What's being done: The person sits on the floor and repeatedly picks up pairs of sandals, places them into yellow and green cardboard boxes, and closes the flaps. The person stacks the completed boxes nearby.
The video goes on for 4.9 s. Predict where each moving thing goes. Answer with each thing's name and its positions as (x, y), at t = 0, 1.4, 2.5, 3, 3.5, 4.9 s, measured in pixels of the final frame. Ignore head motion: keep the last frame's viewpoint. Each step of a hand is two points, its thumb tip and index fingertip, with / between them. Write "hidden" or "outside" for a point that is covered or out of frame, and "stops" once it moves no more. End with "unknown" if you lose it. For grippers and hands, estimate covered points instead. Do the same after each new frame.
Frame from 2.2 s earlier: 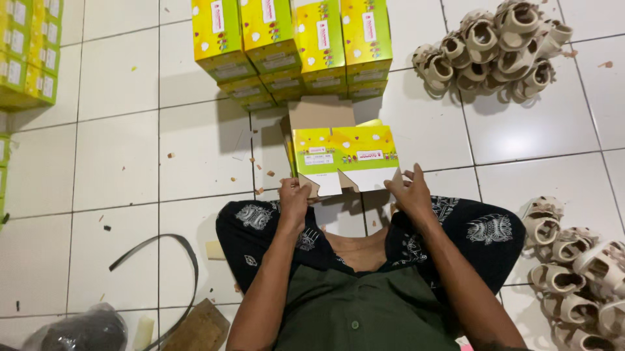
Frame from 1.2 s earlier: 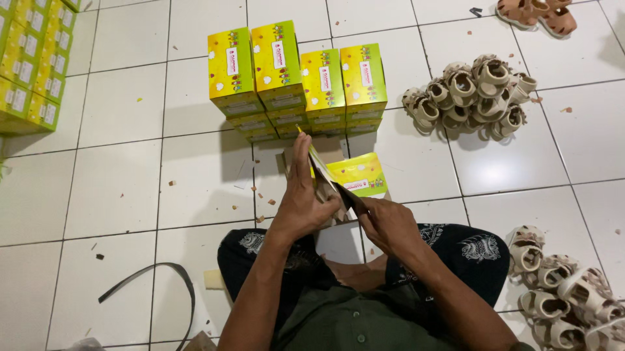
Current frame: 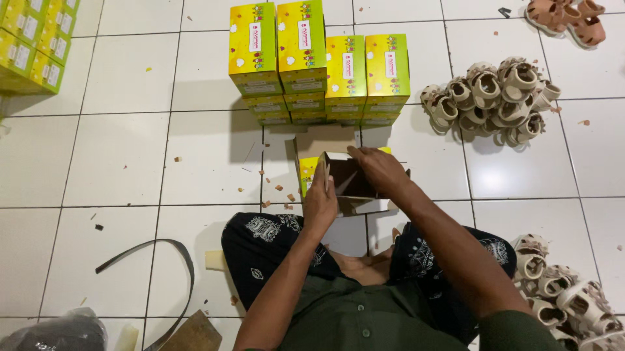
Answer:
left hand: (331, 178)/(320, 159) (347, 186)/(323, 151) (351, 183)/(329, 152) (351, 185)/(320, 157) (351, 187)/(326, 160) (339, 188)/(333, 170)
right hand: (366, 164)/(351, 147) (401, 158)/(392, 137) (374, 191)/(390, 157) (372, 181)/(387, 167) (371, 185)/(388, 171) (421, 198)/(387, 196)

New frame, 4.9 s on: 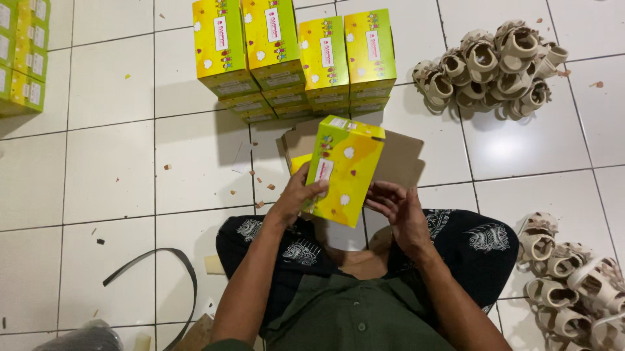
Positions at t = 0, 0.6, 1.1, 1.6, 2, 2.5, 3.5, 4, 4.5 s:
yellow and green cardboard shoe box: (347, 171) (368, 206) (336, 168) (340, 160) stops
cream sandal with flowers: (471, 95) (471, 95) (471, 95) (471, 95) (471, 95) (471, 95) (475, 81) (448, 148) (454, 149)
cream sandal with flowers: (517, 46) (517, 46) (517, 46) (517, 46) (517, 46) (517, 46) (517, 46) (517, 46) (534, 69)
left hand: (327, 184)/(323, 164) (349, 220)/(356, 202) (317, 209)/(322, 194) (339, 218)/(314, 181) (327, 196)/(321, 172) (315, 187)/(310, 177) (307, 216)/(284, 185) (313, 215)/(292, 186) (303, 218)/(285, 193)
right hand: (415, 187)/(381, 186) (397, 203)/(363, 202) (345, 215)/(340, 200) (358, 197)/(352, 177) (363, 199)/(355, 177) (374, 188)/(367, 176) (471, 86)/(475, 53) (445, 163)/(450, 164) (507, 99)/(512, 91)

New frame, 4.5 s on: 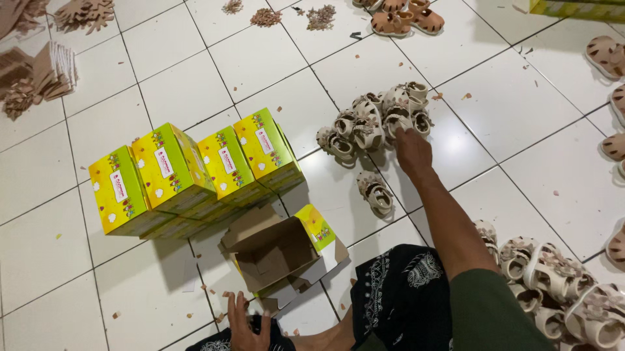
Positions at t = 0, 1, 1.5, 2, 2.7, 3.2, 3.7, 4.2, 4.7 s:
cream sandal with flowers: (376, 192) (373, 194) (350, 228) (312, 280) (303, 291) (310, 299) (330, 302) (330, 304) (278, 258)
cream sandal with flowers: (396, 115) (294, 296) (262, 308) (247, 332) (253, 335) (263, 337) (292, 333) (299, 330) (295, 320)
left hand: (266, 312)/(240, 293) (276, 293)/(301, 269) (254, 293)/(286, 267) (246, 308)/(272, 285) (248, 313)/(270, 296) (254, 320)/(279, 300) (278, 315)/(305, 299) (282, 317)/(307, 300) (288, 302)/(280, 277)
right hand: (396, 138)/(397, 130) (377, 193)/(389, 179) (367, 235)/(368, 226) (336, 291)/(339, 275) (333, 289)/(334, 278) (335, 293)/(324, 271) (345, 312)/(335, 267) (350, 308)/(338, 274) (305, 258)/(299, 232)

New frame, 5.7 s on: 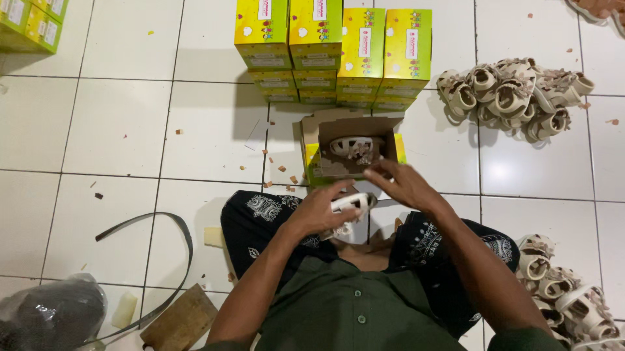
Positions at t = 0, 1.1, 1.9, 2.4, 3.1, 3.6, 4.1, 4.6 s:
yellow and green cardboard shoe box: (357, 151) (360, 149) (359, 149) (351, 149) (359, 183) (359, 185) stops
cream sandal with flowers: (347, 210) (338, 159) (334, 162) (348, 168) stops
left hand: (357, 214)/(351, 184) (339, 169)/(316, 161) (340, 168)/(317, 162) (335, 164)/(315, 160) (347, 168)/(349, 161) (328, 180)/(333, 158) (333, 184)/(341, 165) (333, 174)/(337, 168)
right hand: (370, 177)/(372, 174) (359, 168)/(354, 150) (361, 171)/(353, 156) (382, 136)/(385, 136) (379, 168)/(384, 158) (396, 170)/(390, 156) (380, 168)/(381, 165) (386, 179)/(390, 166)

